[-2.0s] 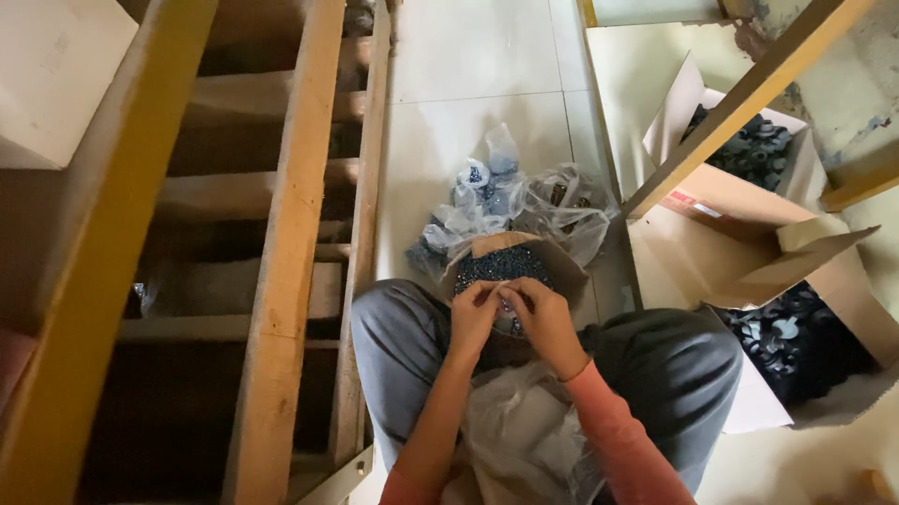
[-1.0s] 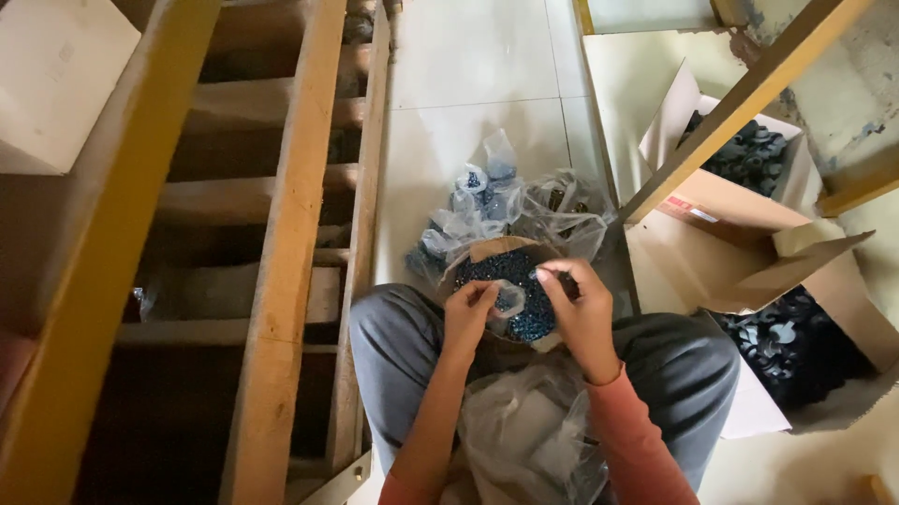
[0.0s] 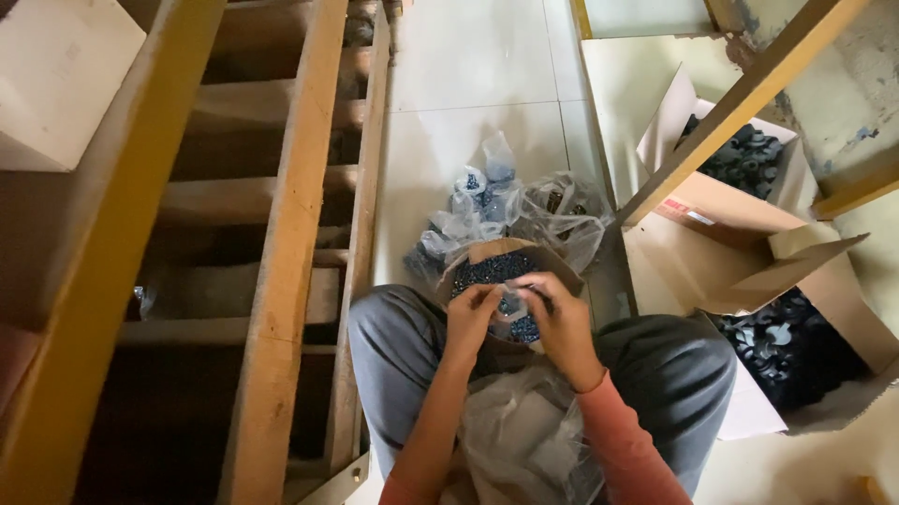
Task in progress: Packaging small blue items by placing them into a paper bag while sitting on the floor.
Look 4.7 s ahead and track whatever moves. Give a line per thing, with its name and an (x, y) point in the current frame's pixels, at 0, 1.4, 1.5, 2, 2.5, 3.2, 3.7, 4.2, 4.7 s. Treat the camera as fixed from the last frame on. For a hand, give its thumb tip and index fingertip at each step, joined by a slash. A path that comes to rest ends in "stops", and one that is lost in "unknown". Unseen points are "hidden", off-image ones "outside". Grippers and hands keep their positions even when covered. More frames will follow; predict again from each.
small clear plastic bag: (508, 306) (494, 294) (496, 294) (496, 292) (490, 298) (496, 293) (510, 293) stops
left hand: (503, 291)/(505, 291) (486, 280)/(492, 282) (486, 280)/(492, 282) (487, 278)/(493, 279) (479, 288)/(484, 290) (485, 279)/(487, 282) (500, 276)/(503, 275) (506, 275)/(510, 275) (496, 275)/(499, 276)
right hand: (519, 288)/(513, 274) (513, 314)/(513, 301) (510, 323)/(513, 308) (495, 335)/(486, 308) (495, 332)/(483, 323) (541, 283)/(534, 282) (535, 270)/(521, 265) (510, 292)/(510, 278) (544, 267)/(535, 260)

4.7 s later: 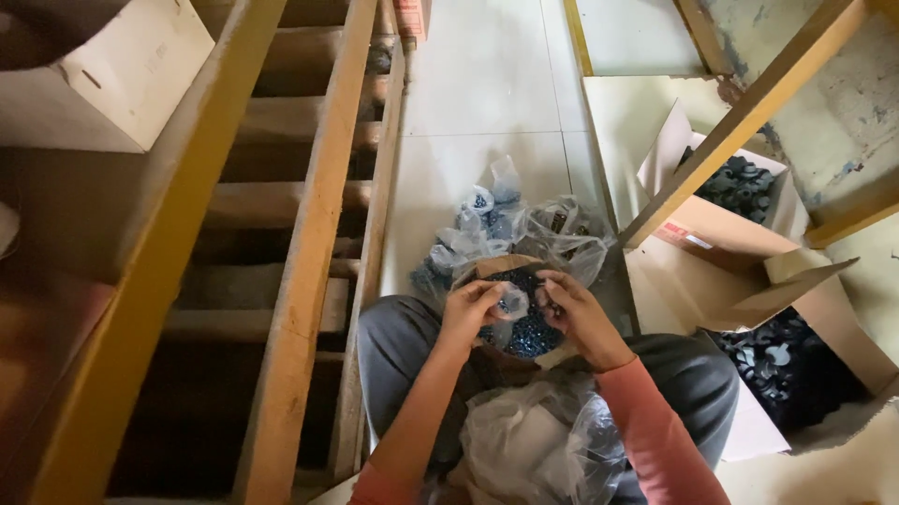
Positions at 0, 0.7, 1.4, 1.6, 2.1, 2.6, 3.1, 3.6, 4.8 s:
right hand: (547, 280)/(538, 274) (525, 296)/(520, 277) (525, 294)/(512, 279) (516, 301)/(507, 290) (541, 286)/(538, 278) (519, 295)/(505, 282) (550, 281)/(535, 279) (530, 290)/(518, 267) (544, 277)/(538, 281)

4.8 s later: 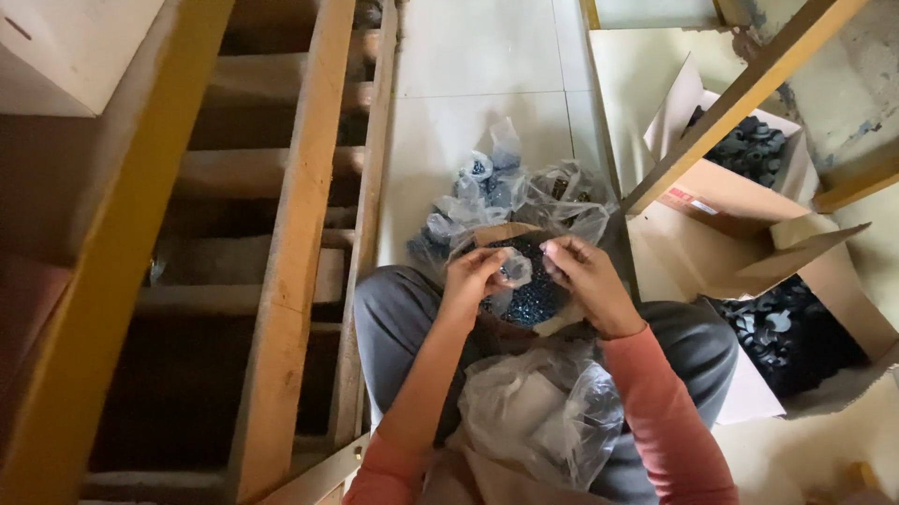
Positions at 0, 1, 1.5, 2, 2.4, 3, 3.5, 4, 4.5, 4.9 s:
small clear plastic bag: (514, 269) (523, 263) (522, 266) (523, 262) (521, 261) (517, 256) (491, 248) (495, 250) (492, 256) (503, 259)
handful of small blue pieces: hidden hidden hidden hidden hidden hidden hidden hidden (515, 300) (535, 270)
left hand: (503, 254)/(506, 253) (511, 246)/(510, 247) (519, 245)/(518, 246) (513, 246)/(512, 247) (514, 245)/(513, 245) (508, 240)/(510, 243) (480, 237)/(482, 239) (484, 242)/(486, 242) (481, 244)/(482, 246) (495, 243)/(495, 240)
right hand: (550, 244)/(543, 249) (544, 239)/(535, 232) (528, 253)/(519, 248) (537, 243)/(537, 234) (548, 248)/(531, 228) (540, 219)/(528, 199) (516, 282)/(524, 284) (489, 305)/(498, 294) (509, 309)/(504, 297) (549, 254)/(535, 258)

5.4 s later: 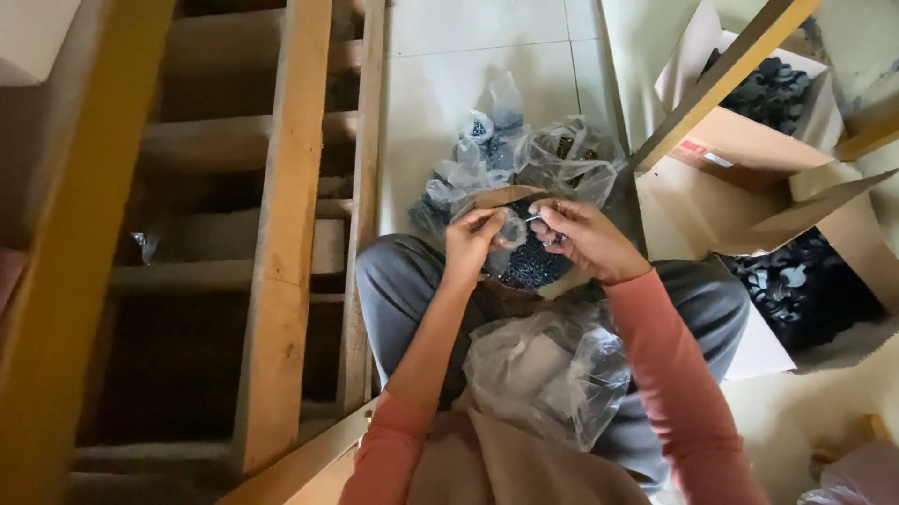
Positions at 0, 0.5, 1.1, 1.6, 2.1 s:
left hand: (500, 215)/(500, 212) (506, 215)/(508, 210) (514, 209)/(510, 205) (513, 203)/(509, 197) (516, 199)/(513, 195)
right hand: (540, 208)/(530, 213) (532, 219)/(520, 221) (532, 213)/(518, 201) (542, 199)/(525, 209) (554, 193)/(535, 175)

